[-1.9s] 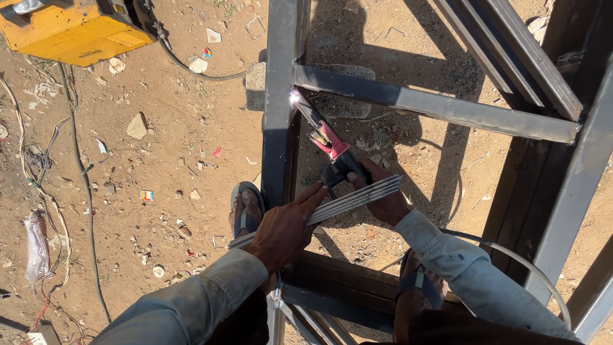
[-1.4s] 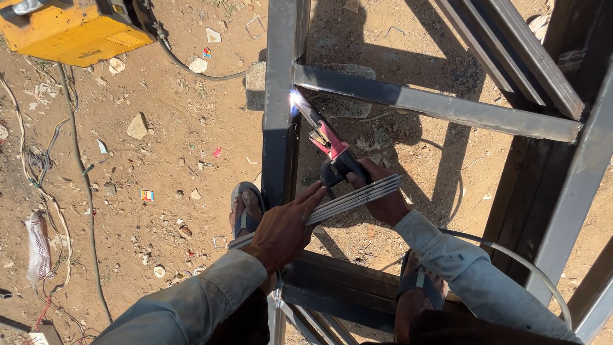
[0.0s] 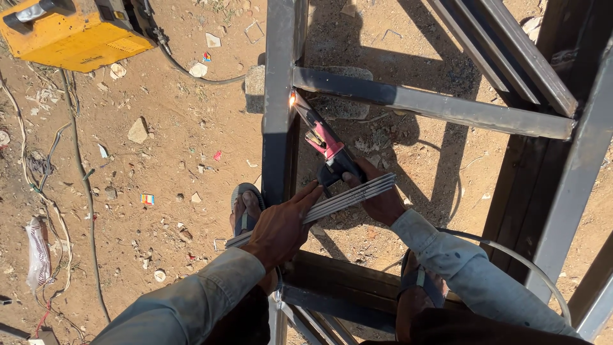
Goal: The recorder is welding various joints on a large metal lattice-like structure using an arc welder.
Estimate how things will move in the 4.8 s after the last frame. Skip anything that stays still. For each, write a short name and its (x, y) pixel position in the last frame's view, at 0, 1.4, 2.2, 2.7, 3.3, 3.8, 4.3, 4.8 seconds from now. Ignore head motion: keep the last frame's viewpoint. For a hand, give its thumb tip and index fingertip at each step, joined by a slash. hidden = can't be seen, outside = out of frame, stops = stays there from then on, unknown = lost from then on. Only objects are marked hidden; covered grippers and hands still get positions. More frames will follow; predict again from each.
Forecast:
red and black electrode holder: (334, 153) (341, 124) (354, 125) (371, 150) (315, 173) (313, 163) (310, 161) (308, 164)
bundle of welding rods: (316, 211) (281, 182) (103, 116) (312, 194) (280, 222) stops
left hand: (307, 223)/(319, 187) (268, 193)/(287, 158) (178, 134)/(187, 155) (297, 184)/(299, 177) (258, 218)/(271, 191) (266, 223)/(275, 192) (265, 222)/(274, 192) (260, 222)/(272, 194)
right hand: (345, 176)/(346, 170) (342, 149)/(366, 134) (360, 144)/(339, 147) (376, 172)/(355, 181) (312, 195)/(305, 204) (312, 181)/(307, 195) (311, 178)/(305, 194) (308, 182)/(312, 184)

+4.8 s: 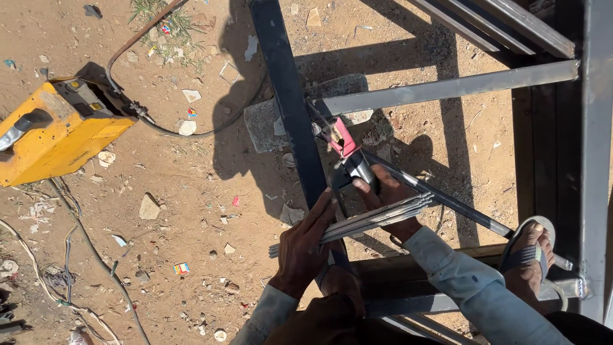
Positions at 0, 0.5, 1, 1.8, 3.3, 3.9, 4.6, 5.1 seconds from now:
red and black electrode holder: (351, 161) (374, 149) (354, 153) (353, 155) (354, 159) (352, 158) stops
right hand: (361, 179)/(360, 177) (385, 164)/(365, 172) (363, 168)/(355, 179) (363, 170)/(357, 184) (364, 173)/(351, 187) (363, 172)/(349, 184) (359, 173)/(347, 181) (360, 173)/(347, 179)

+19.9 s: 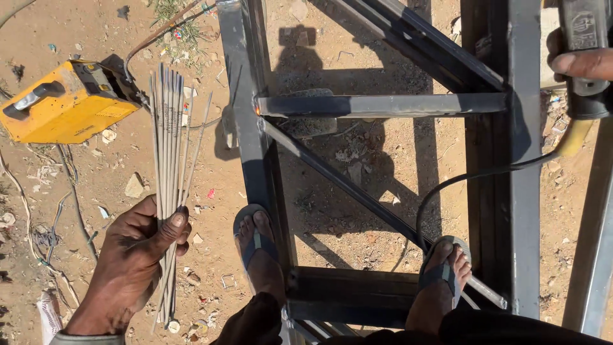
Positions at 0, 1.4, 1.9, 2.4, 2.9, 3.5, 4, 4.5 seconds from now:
red and black electrode holder: (584, 38) (482, 120) (498, 150) (492, 155) (481, 159) (466, 158) (460, 165) (466, 152)
bundle of welding rods: (169, 187) (359, 109) (410, 103) (418, 109) (413, 106) (423, 106) (364, 57) (378, 88)
single welding rod: (196, 153) (409, 110) (459, 121) (463, 129) (426, 129) (398, 126) (386, 104) (372, 72)
left hand: (180, 214)/(186, 216) (362, 143)/(354, 149) (401, 146)/(390, 146) (403, 147)/(394, 141) (391, 141)/(377, 135) (388, 133)/(373, 123) (354, 70)/(342, 42) (346, 76)/(385, 58)
right hand: (594, 73)/(568, 44) (482, 162)/(468, 163) (489, 188)/(472, 146) (488, 179)/(474, 156) (468, 183)/(466, 168) (461, 185)/(470, 164) (463, 183)/(473, 168) (457, 189)/(469, 155)

